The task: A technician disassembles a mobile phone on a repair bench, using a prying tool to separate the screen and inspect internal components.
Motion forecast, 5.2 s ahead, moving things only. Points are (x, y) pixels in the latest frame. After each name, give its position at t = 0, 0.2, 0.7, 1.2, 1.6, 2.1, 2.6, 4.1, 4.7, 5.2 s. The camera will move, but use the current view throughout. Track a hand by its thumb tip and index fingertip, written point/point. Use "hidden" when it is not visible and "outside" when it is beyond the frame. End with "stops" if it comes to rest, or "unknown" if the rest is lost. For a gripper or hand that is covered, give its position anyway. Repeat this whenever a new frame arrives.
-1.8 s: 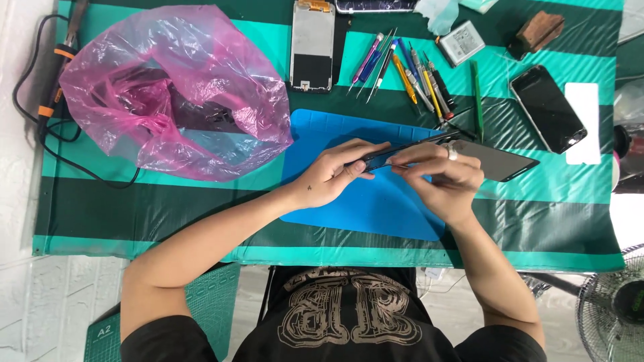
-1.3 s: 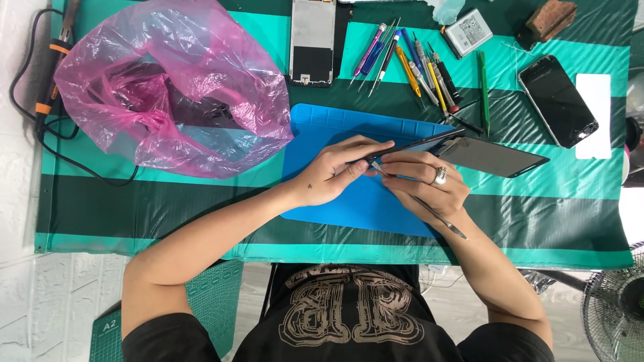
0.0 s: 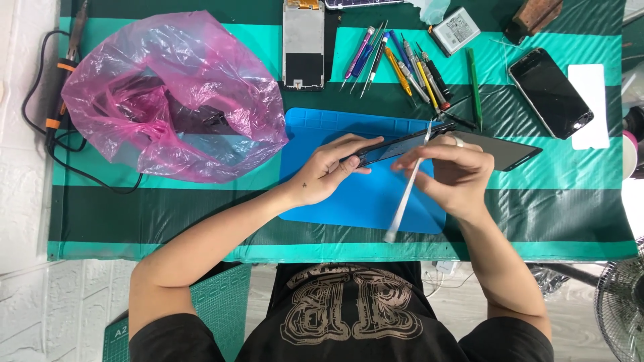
thin metal prying tool: (410, 184) (426, 161) (468, 142) (420, 186) (411, 209) (405, 208) (402, 206) stops
right hand: (402, 173)/(409, 153) (416, 161)/(420, 152) (439, 144)/(428, 139) (392, 173)/(383, 170) (389, 180)/(374, 183) (386, 185)/(369, 183) (384, 189)/(368, 182) (372, 170)/(372, 177) (369, 168)/(370, 177) (368, 176)/(369, 182)

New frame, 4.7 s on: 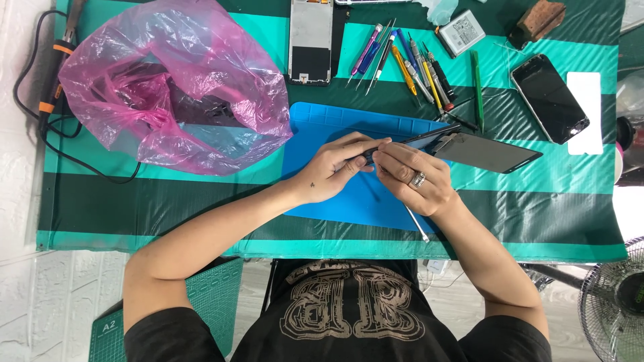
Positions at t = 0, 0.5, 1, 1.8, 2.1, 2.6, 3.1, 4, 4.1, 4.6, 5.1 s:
thin metal prying tool: (404, 203) (405, 207) (405, 208) (403, 209) (402, 210) (403, 215) (404, 214) (411, 213) (412, 213) (418, 204) (419, 211)

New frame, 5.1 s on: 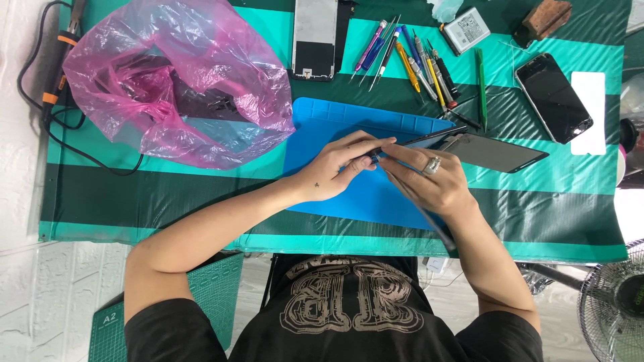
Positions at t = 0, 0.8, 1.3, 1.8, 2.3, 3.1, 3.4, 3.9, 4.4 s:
thin metal prying tool: (421, 207) (399, 215) (379, 219) (361, 204) (362, 195) (360, 209) (360, 210) (366, 208) (368, 206)
right hand: (388, 164)/(383, 165) (381, 163)/(377, 164) (370, 164)/(375, 165) (371, 160)/(375, 158) (366, 181)/(376, 174) (377, 161)/(374, 184) (380, 164)/(377, 184) (385, 166)/(384, 188) (380, 164)/(379, 182)

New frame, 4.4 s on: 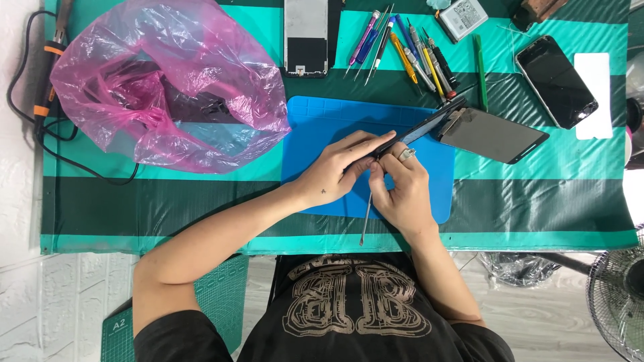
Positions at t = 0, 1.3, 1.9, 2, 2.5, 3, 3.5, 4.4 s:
thin metal prying tool: (369, 204) (371, 203) (370, 203) (378, 212) (381, 216) (382, 214) (387, 214) hidden
right hand: (379, 161)/(379, 179) (377, 160)/(379, 179) (381, 161)/(382, 179) (384, 160)/(382, 178) (381, 166)/(383, 187) (382, 164)/(384, 182) (383, 162)/(383, 176) (390, 167)/(384, 176)

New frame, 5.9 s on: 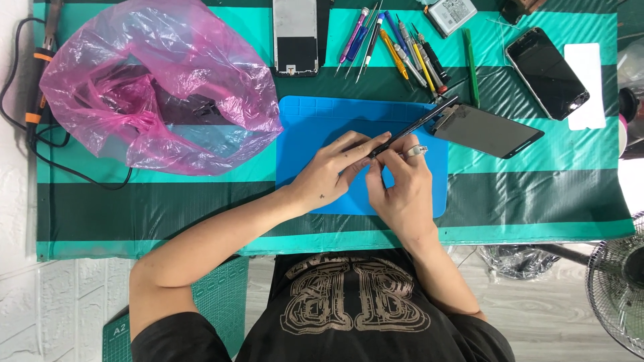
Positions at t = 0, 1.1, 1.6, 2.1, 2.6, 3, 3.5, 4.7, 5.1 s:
thin metal prying tool: hidden (362, 202) (364, 206) (361, 202) (365, 206) (368, 210) (366, 206) (386, 217) (389, 217)

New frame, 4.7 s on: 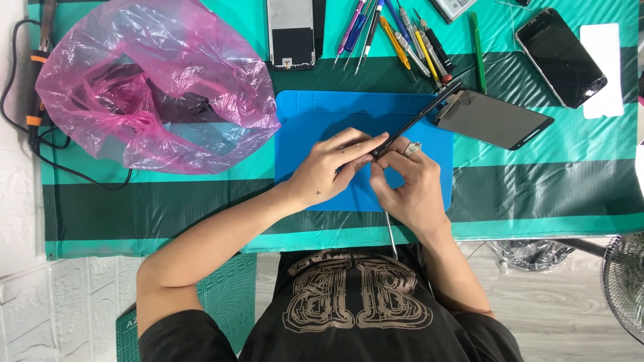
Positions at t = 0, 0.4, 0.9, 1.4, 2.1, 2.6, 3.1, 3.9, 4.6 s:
left hand: (367, 154)/(388, 134) (366, 153)/(388, 133) (367, 153)/(388, 133) (368, 154)/(388, 137) (366, 155)/(386, 137) (367, 152)/(394, 141) stops
right hand: (376, 161)/(377, 176) (379, 158)/(380, 172) (379, 158)/(379, 173) (378, 158)/(378, 172) (372, 162)/(377, 172) (382, 159)/(381, 173) (384, 160)/(385, 176) (394, 160)/(396, 180) (385, 161)/(386, 178)

